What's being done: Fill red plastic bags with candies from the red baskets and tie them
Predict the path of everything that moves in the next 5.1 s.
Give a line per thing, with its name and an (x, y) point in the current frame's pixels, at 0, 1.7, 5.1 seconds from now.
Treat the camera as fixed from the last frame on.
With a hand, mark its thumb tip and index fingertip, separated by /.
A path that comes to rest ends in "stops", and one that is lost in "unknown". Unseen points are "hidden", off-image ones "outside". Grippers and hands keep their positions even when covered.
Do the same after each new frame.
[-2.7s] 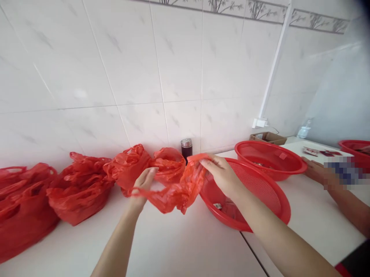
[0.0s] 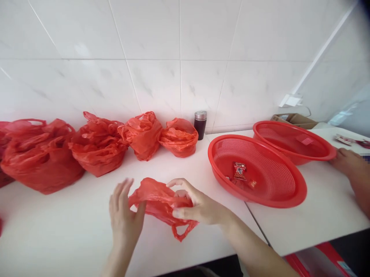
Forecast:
red plastic bag: (162, 204) (195, 212) (150, 209)
handful of wrapped candies: (240, 174) (235, 157) (176, 195)
left hand: (150, 196)/(138, 182) (169, 207)/(166, 193) unknown
right hand: (176, 215)/(168, 189) (230, 164)/(229, 158) (218, 160)/(201, 167)

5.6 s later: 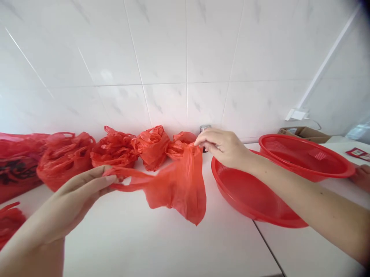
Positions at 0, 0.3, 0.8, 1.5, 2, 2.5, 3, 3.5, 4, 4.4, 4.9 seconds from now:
red plastic bag: (179, 189) (172, 208) (162, 208) (165, 214) (167, 197) (170, 214) (178, 221) (177, 211) (172, 214) (169, 218) (163, 212)
left hand: (113, 176)/(114, 171) (150, 160)/(159, 151) (160, 156)/(157, 176) unknown
right hand: (208, 139)/(200, 141) (188, 144)/(179, 143) (167, 166)/(165, 163) (162, 170)/(157, 164) (162, 168)/(162, 166) (176, 172)/(174, 176) (186, 183)/(182, 187) (182, 178)/(182, 181) (189, 170)/(190, 170) (186, 167)/(182, 170) (170, 191)/(171, 183)

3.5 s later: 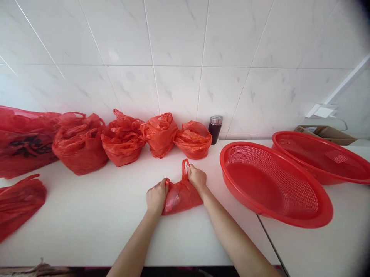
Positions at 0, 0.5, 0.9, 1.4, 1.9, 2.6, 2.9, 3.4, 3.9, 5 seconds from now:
red plastic bag: (182, 197) (178, 200) (176, 204) (171, 197) (173, 196) (176, 203) (179, 203) (135, 177) (22, 212) (17, 219)
left hand: (168, 183)/(168, 181) (154, 204)/(157, 215) (147, 203)/(144, 197) (167, 185)/(170, 182) (163, 187)/(165, 187) (170, 190)/(170, 189) (173, 191)/(173, 188) (133, 169)/(131, 167) (34, 190)/(29, 187) (52, 169)/(54, 161)
right hand: (189, 168)/(188, 170) (196, 161)/(196, 160) (194, 157)/(190, 159) (179, 178)/(179, 171) (182, 173)/(180, 180) (174, 195)/(173, 187) (182, 182)/(188, 183) (192, 174)/(191, 176) (185, 181)/(186, 184) (182, 185)/(181, 188)

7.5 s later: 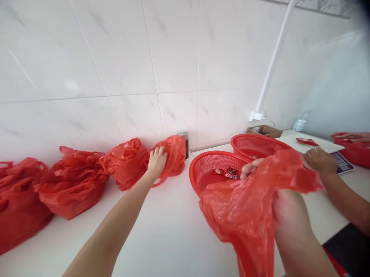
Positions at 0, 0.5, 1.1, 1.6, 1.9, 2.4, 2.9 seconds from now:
red plastic bag: (251, 208) (212, 211) (146, 245) (147, 251) (144, 263) (144, 260) (144, 274)
right hand: (265, 168)/(259, 167) (225, 174)/(218, 168) (159, 202)/(163, 190) (182, 200)/(188, 198) (167, 203)/(169, 200) (134, 247)/(130, 221) (201, 242)/(177, 244)

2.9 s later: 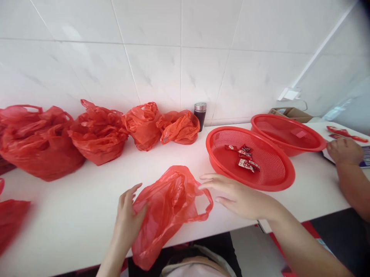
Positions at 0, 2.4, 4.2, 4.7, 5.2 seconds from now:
red plastic bag: (165, 209) (201, 206) (195, 204) (188, 207) (156, 198)
handful of wrapped candies: (246, 158) (238, 154) (193, 193) (193, 193) (160, 208)
few wrapped candies: hidden (256, 166) (249, 160) (178, 208) hidden
left hand: (148, 201)/(142, 187) (177, 202)/(169, 188) (159, 206)/(160, 207) (154, 208)/(152, 192) (113, 185)/(113, 158)
right hand: (220, 195)/(201, 192) (238, 160)/(231, 153) (242, 158)/(242, 159) (192, 202)/(180, 207) (207, 203)/(204, 192)

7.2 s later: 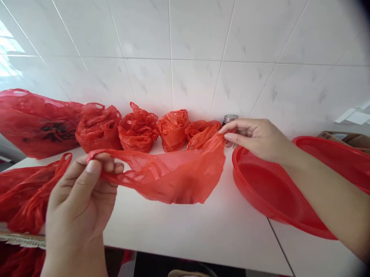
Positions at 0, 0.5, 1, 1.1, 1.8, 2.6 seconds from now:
red plastic bag: (173, 177) (176, 183) (171, 194) (169, 193) (170, 190) (167, 180)
left hand: (107, 161)/(107, 159) (168, 152)/(172, 137) (174, 147)/(172, 159) (172, 148)/(171, 161) (165, 160)/(175, 154) (150, 173)/(157, 176)
right hand: (224, 141)/(219, 142) (203, 138)/(190, 145) (179, 152)/(175, 147) (181, 152)/(179, 149) (173, 157)/(169, 162) (177, 165)/(181, 165)

